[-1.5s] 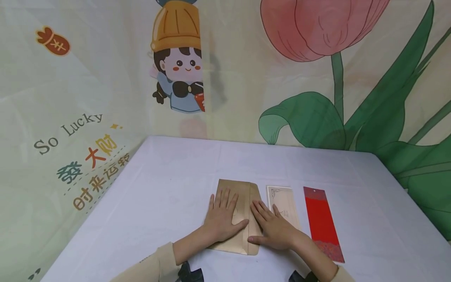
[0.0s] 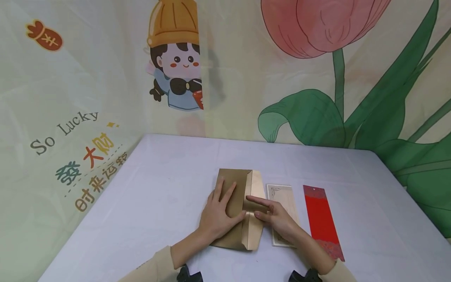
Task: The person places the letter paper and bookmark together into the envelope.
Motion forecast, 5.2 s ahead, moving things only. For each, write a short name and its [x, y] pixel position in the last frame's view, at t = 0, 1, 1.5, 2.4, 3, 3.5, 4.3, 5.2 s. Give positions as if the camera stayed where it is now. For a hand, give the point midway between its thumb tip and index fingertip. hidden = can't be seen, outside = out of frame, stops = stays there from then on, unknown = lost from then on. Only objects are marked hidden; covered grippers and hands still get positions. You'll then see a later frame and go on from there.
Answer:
folded cream letter paper: [284, 213] [284, 213] [284, 213] [284, 214] [282, 213] [280, 212] [252, 215] [246, 212]
right hand: [249, 206] [249, 206] [248, 207] [279, 198] [276, 202] [277, 201] [251, 206] [244, 210]

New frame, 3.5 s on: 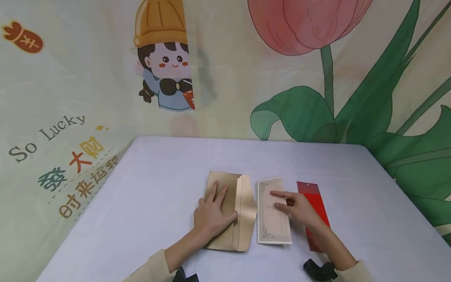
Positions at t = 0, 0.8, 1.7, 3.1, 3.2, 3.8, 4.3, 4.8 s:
folded cream letter paper: [273, 211] [245, 215] [239, 213] hidden hidden hidden hidden hidden
right hand: [270, 199] [244, 206] [237, 210] [234, 212] [234, 213] [233, 212] [244, 208] [305, 196]

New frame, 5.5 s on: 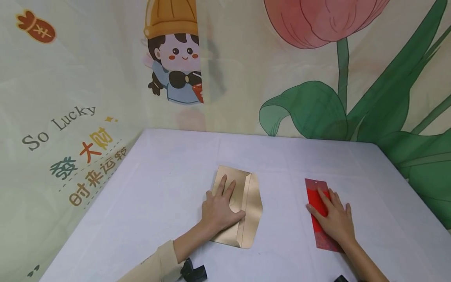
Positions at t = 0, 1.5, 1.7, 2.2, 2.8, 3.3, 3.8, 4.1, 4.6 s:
red bookmark: [324, 214] [312, 217] [290, 214] [262, 211] [255, 212] [252, 211] [253, 211] [250, 212] [248, 212]
right hand: [315, 199] [307, 201] [292, 201] [264, 201] [257, 202] [249, 206] [252, 205] [248, 207] [246, 211]

